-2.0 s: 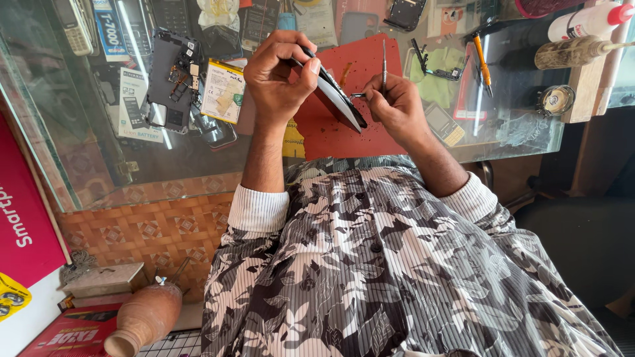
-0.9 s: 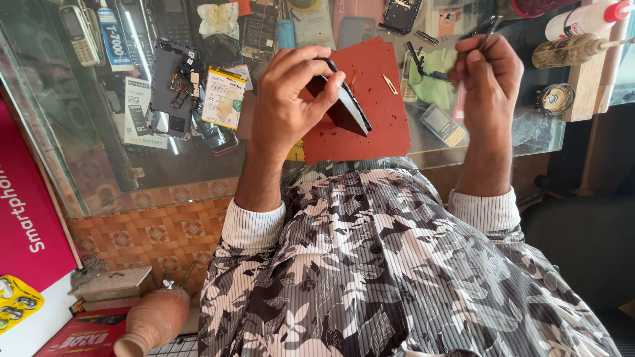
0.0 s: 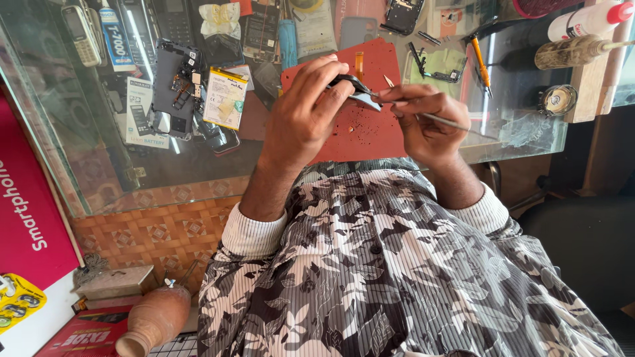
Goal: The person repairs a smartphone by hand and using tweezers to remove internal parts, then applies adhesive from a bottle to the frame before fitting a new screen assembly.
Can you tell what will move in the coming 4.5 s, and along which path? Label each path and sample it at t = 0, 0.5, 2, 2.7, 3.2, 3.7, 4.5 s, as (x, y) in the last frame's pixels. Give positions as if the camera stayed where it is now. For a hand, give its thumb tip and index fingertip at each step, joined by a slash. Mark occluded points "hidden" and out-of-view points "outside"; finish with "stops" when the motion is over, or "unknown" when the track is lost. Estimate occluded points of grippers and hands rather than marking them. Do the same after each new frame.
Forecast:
black smartphone with loose screen: (349, 89) (351, 95) (350, 93) (343, 84) (342, 89) (385, 95) (384, 106)
long metal pry tool: (437, 119) (425, 94) (424, 97) (425, 102) (442, 94) (501, 82) (478, 92)
left hand: (339, 92)/(346, 82) (343, 96)/(345, 90) (346, 99)/(348, 93) (334, 84)/(323, 82) (341, 87)/(335, 84) (374, 109)/(379, 68) (374, 108)/(380, 82)
right hand: (395, 104)/(404, 103) (391, 96)/(402, 94) (395, 97)/(403, 93) (387, 103)/(394, 100) (411, 96)/(418, 90) (445, 88)/(466, 75) (418, 87)/(431, 90)

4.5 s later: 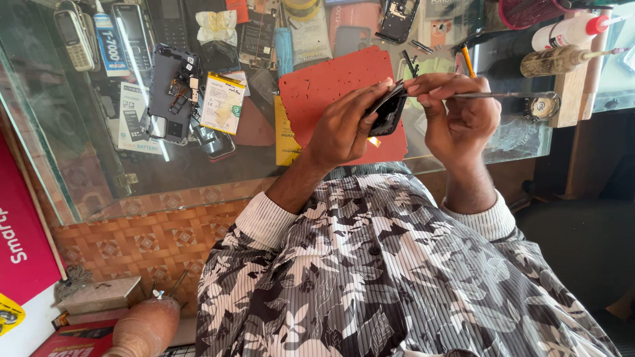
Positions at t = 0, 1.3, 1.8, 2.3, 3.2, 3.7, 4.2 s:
black smartphone with loose screen: (387, 109) (364, 131) (375, 140) (384, 141) (375, 138) (383, 142) (381, 143)
long metal pry tool: (478, 95) (464, 106) (460, 87) (489, 92) (477, 123) (478, 115) (472, 90)
left hand: (377, 111)/(383, 85) (353, 125)/(365, 107) (363, 135)/(371, 116) (376, 135)/(380, 116) (375, 136)/(392, 105) (385, 133)/(387, 115) (379, 131)/(385, 110)
right hand: (420, 90)/(434, 93) (423, 105)/(441, 99) (441, 96)/(455, 88) (447, 104)/(467, 97) (428, 119)/(443, 116) (431, 117)/(450, 112) (440, 100)/(457, 98)

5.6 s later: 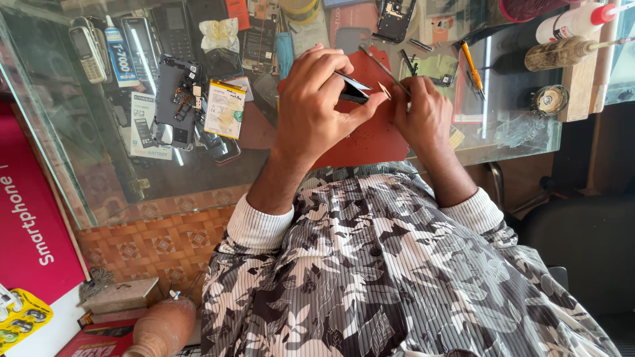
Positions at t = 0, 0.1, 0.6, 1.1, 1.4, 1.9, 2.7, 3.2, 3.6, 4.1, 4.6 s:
black smartphone with loose screen: (350, 89) (347, 86) (346, 85) (347, 88) (347, 85) (346, 88) (328, 86) (337, 93) (342, 95) (339, 95) (338, 99)
long metal pry tool: (391, 75) (395, 74) (411, 58) stops
stained adhesive bottle with nozzle: (556, 55) (556, 55) (556, 55) (556, 55) (556, 55) (556, 55) (487, 91) (451, 129) (442, 127) (436, 125) (431, 121)
left hand: (382, 95)/(346, 84) (376, 92)/(344, 91) (361, 98)/(337, 92) (361, 95)/(334, 96) (366, 102)/(339, 97) (362, 104)/(338, 100) (316, 87)/(310, 99) (329, 104)/(321, 106) (332, 109)/(324, 109) (326, 108)/(321, 108) (325, 118)/(317, 115)
right hand: (396, 88)/(404, 89) (401, 87)/(409, 86) (392, 89)/(400, 88) (388, 86)/(401, 87) (468, 93)/(475, 96) (543, 110)/(545, 106) (481, 97)/(523, 65) (435, 152)/(468, 110) (424, 155)/(458, 113) (421, 148)/(450, 112) (416, 140)/(441, 108)

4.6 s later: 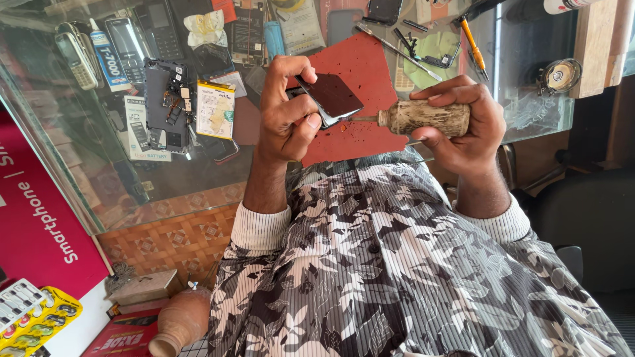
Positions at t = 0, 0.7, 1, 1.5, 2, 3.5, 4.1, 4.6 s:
black smartphone with loose screen: (330, 100) (333, 111) (338, 110) (354, 115) (350, 105) (333, 92) (336, 85) (338, 93)
long metal pry tool: (399, 53) (399, 53) (399, 53) (399, 53) (399, 53) (399, 53) (385, 64) (389, 67)
stained adhesive bottle with nozzle: (427, 118) (444, 113) (560, 75) (607, 44) (586, 25) stops
left hand: (317, 121)/(310, 118) (322, 138)/(321, 131) (330, 135)/(330, 127) (387, 151)/(345, 126) (373, 136)/(345, 117) (336, 98)/(323, 54) (358, 115)/(331, 101) (364, 120)/(340, 108)
right hand: (412, 138)/(438, 102) (435, 121)/(454, 95) (550, 91)/(580, 62) (614, 35)/(616, 44) (522, 55)/(520, 59) (407, 74)/(418, 66) (395, 76)/(403, 74) (401, 77)/(416, 75)

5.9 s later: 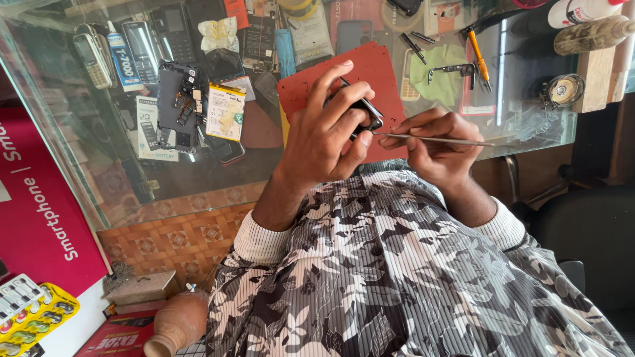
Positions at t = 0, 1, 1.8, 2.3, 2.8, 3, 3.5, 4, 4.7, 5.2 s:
black smartphone with loose screen: (361, 111) (367, 112) (379, 103) (377, 102) (377, 90) (371, 106) (376, 95) (382, 94) (362, 103) (372, 111)
long metal pry tool: (435, 140) (393, 140) (410, 113) (410, 114) (422, 102) (391, 114) (396, 97) (403, 88) (501, 38) (398, 103)
left hand: (368, 129)/(362, 123) (374, 135)/(369, 122) (390, 133)/(371, 117) (382, 127)/(368, 117) (375, 127)/(358, 123) (376, 130)/(359, 122) (376, 131)/(354, 130) (391, 138)/(360, 125) (356, 122)/(356, 126) (366, 134)/(369, 130)
right hand: (412, 135)/(421, 133) (387, 164)/(400, 164) (389, 117)/(395, 116) (393, 104)/(400, 108) (394, 99)/(400, 105) (383, 120)/(387, 118) (382, 108)/(389, 113) (387, 107)/(393, 106) (504, 58)/(508, 59) (388, 123)/(392, 111)

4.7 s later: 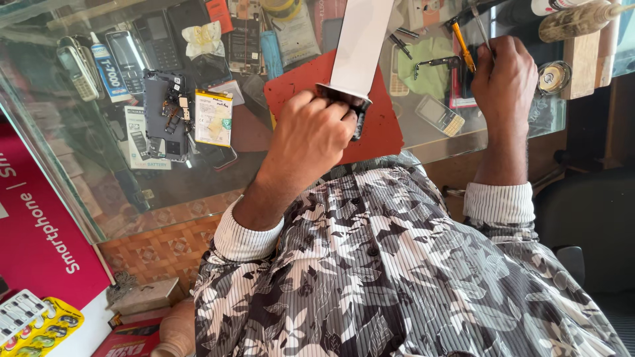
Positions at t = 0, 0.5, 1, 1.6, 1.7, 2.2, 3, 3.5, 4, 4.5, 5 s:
black smartphone with loose screen: (347, 102) (358, 110) (362, 103) (362, 101) (362, 100) (355, 117) (350, 113) (344, 133) (346, 134) (346, 133) (341, 129)
long metal pry tool: (483, 32) (382, 103) (396, 85) (416, 41) (415, 43) (414, 43) (395, 69) (403, 51) (411, 34) (419, 17) hidden
translucent plastic card: hidden hidden hidden hidden hidden hidden (414, 24) (414, 24) (414, 24) (408, 26) (401, 26)
left hand: (343, 121)/(342, 126) (353, 134)/(356, 129) (360, 132)/(356, 130) (362, 153)/(361, 130) (369, 176)/(360, 131) (345, 125)/(334, 109) (349, 100)/(325, 55) (336, 136)/(341, 124) (338, 139)/(339, 129) (338, 142)/(340, 129) (338, 132)/(331, 114)
right hand: (489, 51)/(493, 52) (375, 121)/(379, 109) (381, 104)/(385, 99) (397, 52)/(406, 61) (397, 54)/(403, 61) (394, 57)/(400, 64) (367, 89)/(379, 75) (452, 3)/outside outside (409, 37)/(429, 17) (414, 14)/(436, 1)

